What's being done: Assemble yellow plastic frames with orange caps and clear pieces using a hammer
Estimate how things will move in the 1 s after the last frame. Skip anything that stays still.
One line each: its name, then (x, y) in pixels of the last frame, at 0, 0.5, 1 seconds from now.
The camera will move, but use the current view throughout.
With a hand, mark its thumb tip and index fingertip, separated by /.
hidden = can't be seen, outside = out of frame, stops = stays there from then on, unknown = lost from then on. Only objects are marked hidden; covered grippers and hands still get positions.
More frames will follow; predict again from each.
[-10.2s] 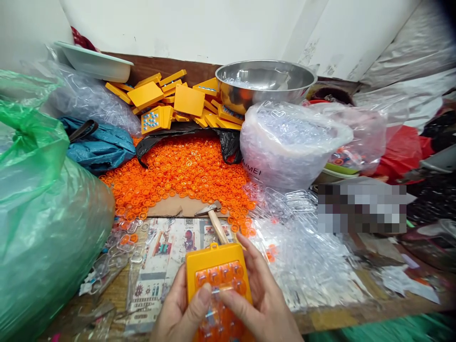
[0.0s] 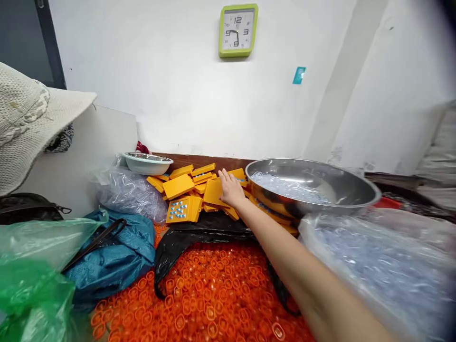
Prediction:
yellow plastic frame with blue patterned squares: (216, 193) (212, 214) hidden
right hand: (215, 190)/(216, 178) (228, 222)/(220, 217) unknown

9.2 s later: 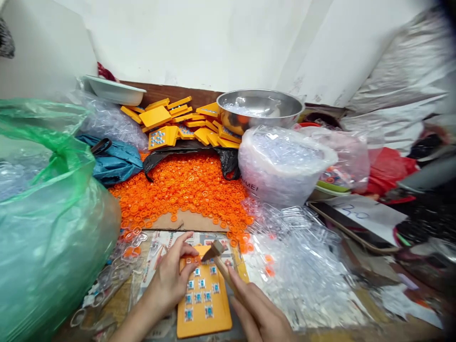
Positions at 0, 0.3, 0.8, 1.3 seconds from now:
yellow plastic frame with blue patterned squares: (202, 293) (201, 287) (202, 279) (203, 285)
wooden-handled hammer: (229, 277) (221, 251) (235, 267) (235, 267)
right hand: (237, 296)/(228, 265) (223, 257)/(216, 226) (291, 223)/(291, 215) (302, 222)/(303, 214)

